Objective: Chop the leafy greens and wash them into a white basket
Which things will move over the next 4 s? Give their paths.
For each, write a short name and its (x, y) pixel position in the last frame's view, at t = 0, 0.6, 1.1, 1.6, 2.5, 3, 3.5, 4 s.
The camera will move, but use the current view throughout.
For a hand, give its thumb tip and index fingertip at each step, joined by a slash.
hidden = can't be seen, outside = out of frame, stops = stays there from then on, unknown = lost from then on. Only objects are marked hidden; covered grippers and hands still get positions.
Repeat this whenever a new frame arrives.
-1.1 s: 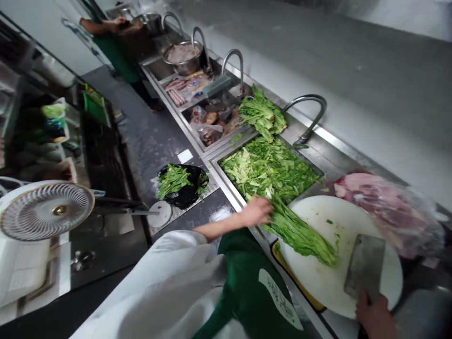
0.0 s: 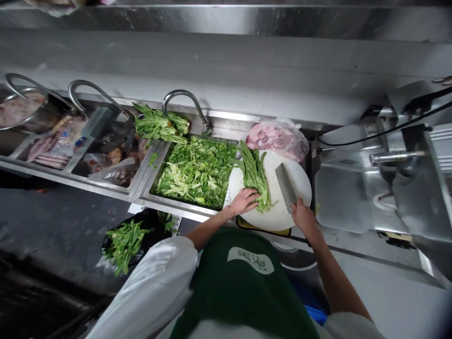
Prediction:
steel cleaver: (286, 186) (267, 204) (267, 203) (269, 199) (270, 206) (269, 216) (266, 214) (262, 207)
right hand: (293, 207)/(296, 207) (275, 229)/(276, 227) (275, 228)/(275, 222) (276, 217)/(279, 217) (280, 225)/(281, 226) (282, 246)/(279, 241) (277, 240)/(276, 235) (272, 232)/(272, 232)

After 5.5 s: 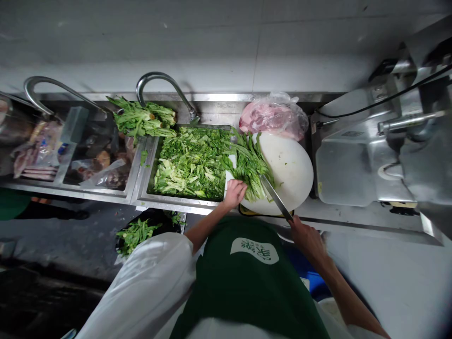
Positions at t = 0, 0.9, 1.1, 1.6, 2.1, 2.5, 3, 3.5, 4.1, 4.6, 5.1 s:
steel cleaver: (277, 200) (291, 196) (287, 195) (289, 199) (290, 202) (285, 195) (286, 198) (303, 214) (308, 200) (305, 199) (295, 193)
bunch of long leafy greens: (250, 167) (253, 164) (252, 164) (253, 165) (253, 164) (252, 162) (252, 164) (258, 165) (264, 167) (262, 168) (260, 168)
left hand: (246, 188)/(247, 186) (278, 186)/(278, 186) (277, 186)/(276, 186) (277, 186)/(276, 186) (275, 186)/(276, 185) (274, 186)/(276, 186) (273, 186)/(275, 187) (257, 194)/(263, 185) (270, 183)/(277, 170) (268, 171)/(269, 173) (268, 170)/(269, 168)
right hand: (291, 224)/(291, 223) (308, 223)/(306, 218) (305, 223)/(303, 217) (307, 226)/(305, 222) (305, 225)/(305, 225) (299, 220)/(298, 219) (299, 221)/(299, 221) (318, 242)/(318, 242) (312, 222)/(312, 224) (309, 222)/(309, 223) (300, 214)/(299, 217)

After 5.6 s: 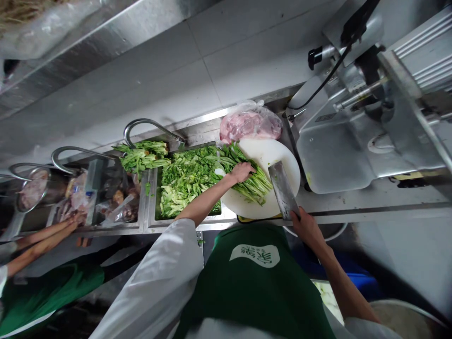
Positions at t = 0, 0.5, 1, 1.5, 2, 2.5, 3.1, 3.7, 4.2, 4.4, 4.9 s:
steel cleaver: (283, 190) (280, 193) (273, 197) (276, 197) (270, 197) (271, 194) (280, 201) (280, 199) (276, 200) (277, 200) (286, 191)
left hand: (251, 175)/(255, 173) (250, 172)/(251, 176) (248, 173)/(253, 173) (249, 174)/(252, 175) (247, 176)/(250, 177) (245, 180)/(249, 182) (250, 173)/(250, 172) (249, 175)/(250, 175) (250, 177)/(248, 175) (248, 175)/(245, 174) (187, 242)/(184, 245)
right hand: (291, 212)/(293, 216) (288, 215)/(290, 220) (281, 218)/(281, 222) (283, 218)/(283, 221) (280, 216)/(280, 220) (280, 213)/(280, 217) (291, 222)/(292, 227) (291, 222)/(293, 226) (288, 222)/(288, 223) (288, 221)/(288, 224) (296, 214)/(299, 216)

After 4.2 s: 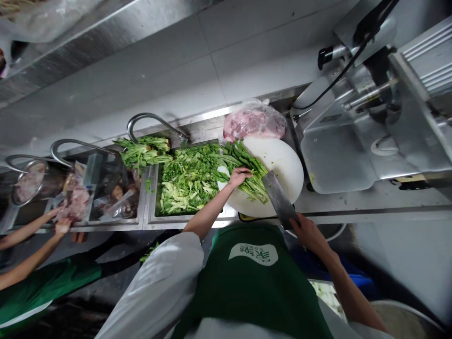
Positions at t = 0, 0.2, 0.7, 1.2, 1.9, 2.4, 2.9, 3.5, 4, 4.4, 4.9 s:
steel cleaver: (280, 199) (280, 199) (290, 190) (288, 183) (291, 184) stops
left hand: (254, 175)/(252, 174) (252, 173)/(249, 172) (188, 239)/(185, 242) (173, 249)/(172, 250) (235, 191)/(237, 188) (234, 189)/(234, 185) (239, 194)/(240, 192) (244, 195)/(243, 196) (194, 241)/(197, 240) (237, 179)/(237, 177) (240, 169)/(243, 169)
right hand: (292, 221)/(291, 222) (292, 220)/(291, 223) (300, 213)/(302, 215) (297, 205)/(301, 205) stops

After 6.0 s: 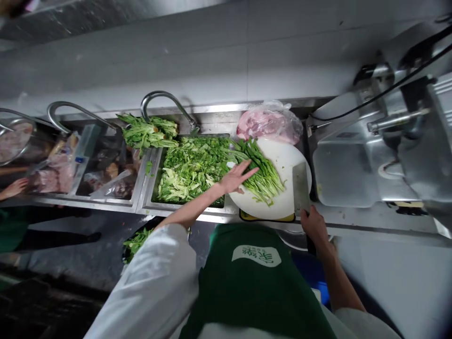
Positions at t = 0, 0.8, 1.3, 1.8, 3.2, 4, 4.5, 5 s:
steel cleaver: (301, 188) (298, 185) (298, 185) (298, 190) (302, 207) (309, 199) (283, 175) (281, 179)
bunch of long leafy greens: (258, 170) (248, 175) stops
left hand: (243, 189)/(252, 175) (263, 192)/(268, 178) (272, 186)/(274, 180) (271, 185)/(273, 182) (274, 185)/(273, 183) (284, 187)/(289, 185) (176, 214)/(173, 221) (141, 227)/(134, 226)
right hand: (303, 212)/(306, 212) (299, 209)/(299, 210) (299, 209)/(300, 209) (300, 215)/(300, 216) (307, 233)/(306, 233) (312, 223)/(312, 226) (281, 201)/(283, 202) (279, 204)/(284, 198)

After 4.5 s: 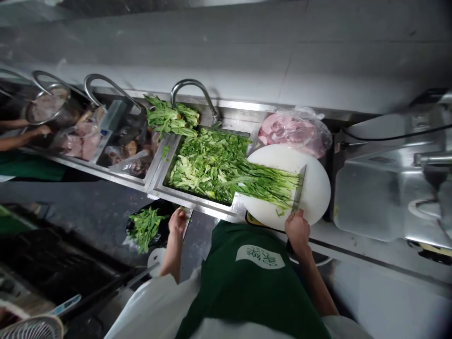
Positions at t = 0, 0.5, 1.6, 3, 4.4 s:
steel cleaver: (299, 188) (296, 191) (296, 174) (271, 171) (247, 185)
bunch of long leafy greens: (263, 182) (263, 182) (259, 177) (271, 178) (273, 182)
left hand: (185, 204)/(181, 210) (151, 209)/(145, 207) (259, 195)/(262, 164) (256, 189)/(258, 171) (238, 193)/(234, 181)
right hand: (293, 214)/(294, 216) (290, 217)/(296, 212) (295, 207)/(296, 207) (277, 195)/(278, 197) (258, 210)/(261, 212)

